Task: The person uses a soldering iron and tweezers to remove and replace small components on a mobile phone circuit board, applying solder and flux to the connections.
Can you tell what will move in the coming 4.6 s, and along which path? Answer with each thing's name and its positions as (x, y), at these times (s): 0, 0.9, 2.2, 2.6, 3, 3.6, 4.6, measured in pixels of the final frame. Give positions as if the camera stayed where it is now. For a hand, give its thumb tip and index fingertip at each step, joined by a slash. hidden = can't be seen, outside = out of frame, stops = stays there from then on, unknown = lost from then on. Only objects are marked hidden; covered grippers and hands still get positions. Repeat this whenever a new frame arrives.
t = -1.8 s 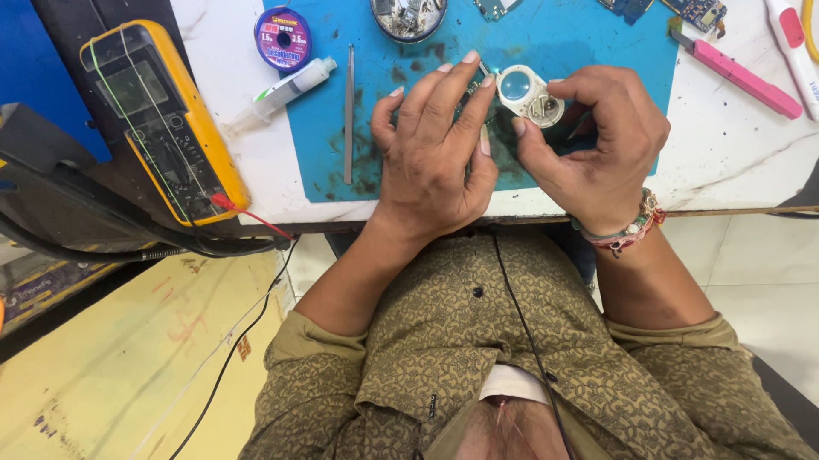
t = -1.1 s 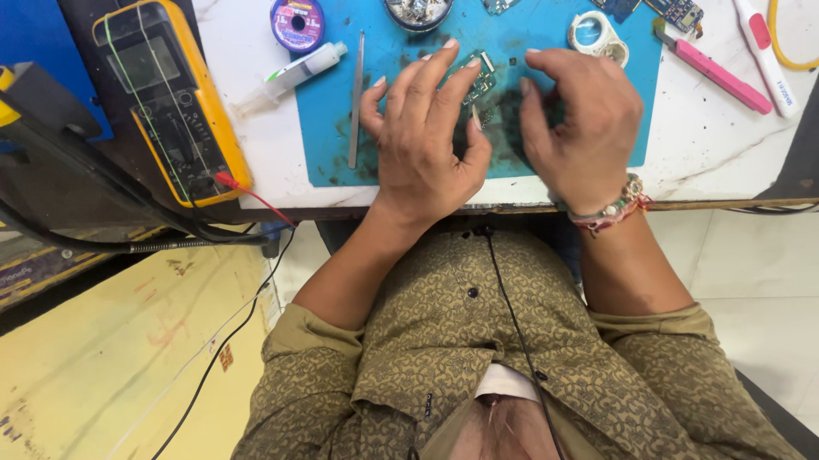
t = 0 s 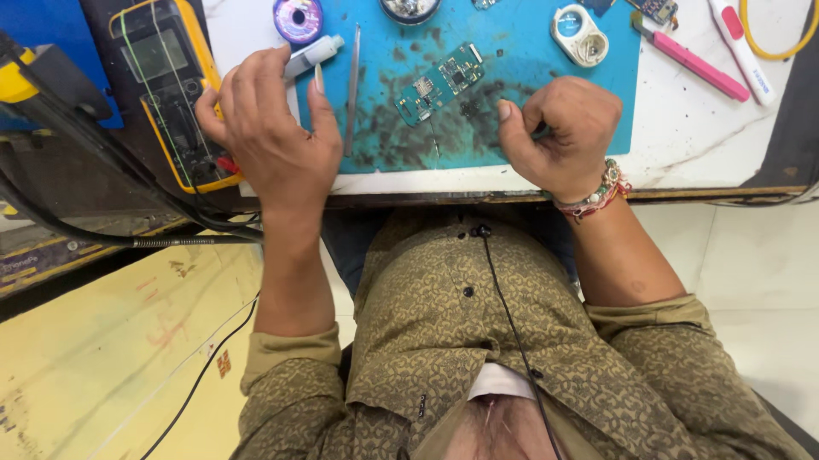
flux syringe: (302, 61) (417, 108) (424, 123) (421, 121) (422, 120) (423, 120) (428, 127)
pink utility knife: (694, 63) (577, 96) (535, 144) (535, 134) (533, 131) (536, 130) (538, 138)
left hand: (320, 83)/(288, 48) (414, 126)/(398, 96) (426, 134)/(421, 105) (423, 133)/(417, 105) (422, 131)/(417, 107) (420, 132)/(416, 109) (408, 137)/(427, 121)
right hand: (509, 100)/(536, 128) (592, 98)/(586, 74) (509, 134)/(494, 119) (504, 129)/(496, 108) (501, 128)/(496, 106) (503, 126)/(501, 108) (509, 132)/(498, 115)

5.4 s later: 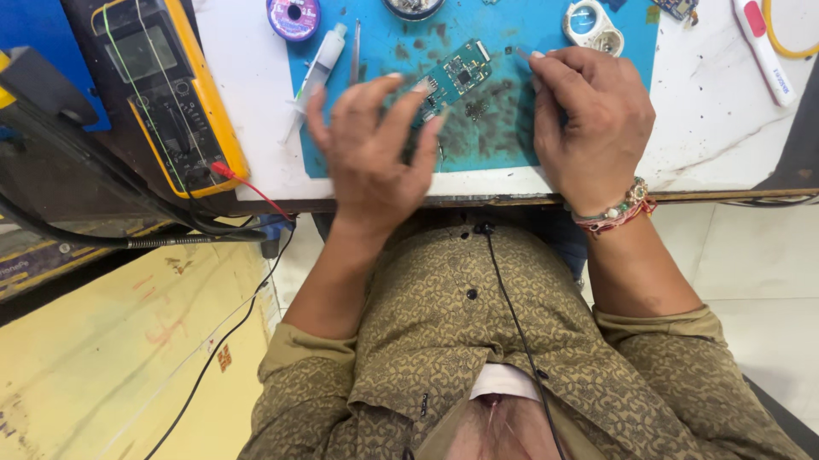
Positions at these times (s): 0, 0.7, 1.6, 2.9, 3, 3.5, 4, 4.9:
pink utility knife: (561, 87) hidden hidden (726, 53) stops
left hand: (434, 119)/(414, 89) (450, 127)/(432, 101) (450, 129)/(432, 97) (155, 90)/(60, 46) (183, 107)/(109, 58) (185, 118)/(147, 75) (197, 128)/(181, 87) (443, 128)/(432, 68)
right hand: (551, 87)/(536, 69) (544, 89)/(514, 62) (551, 110)/(520, 79) (605, 106)/(624, 131) (602, 111)/(618, 128) (604, 116)/(621, 132) (598, 118)/(618, 134) (641, 153)/(650, 130)

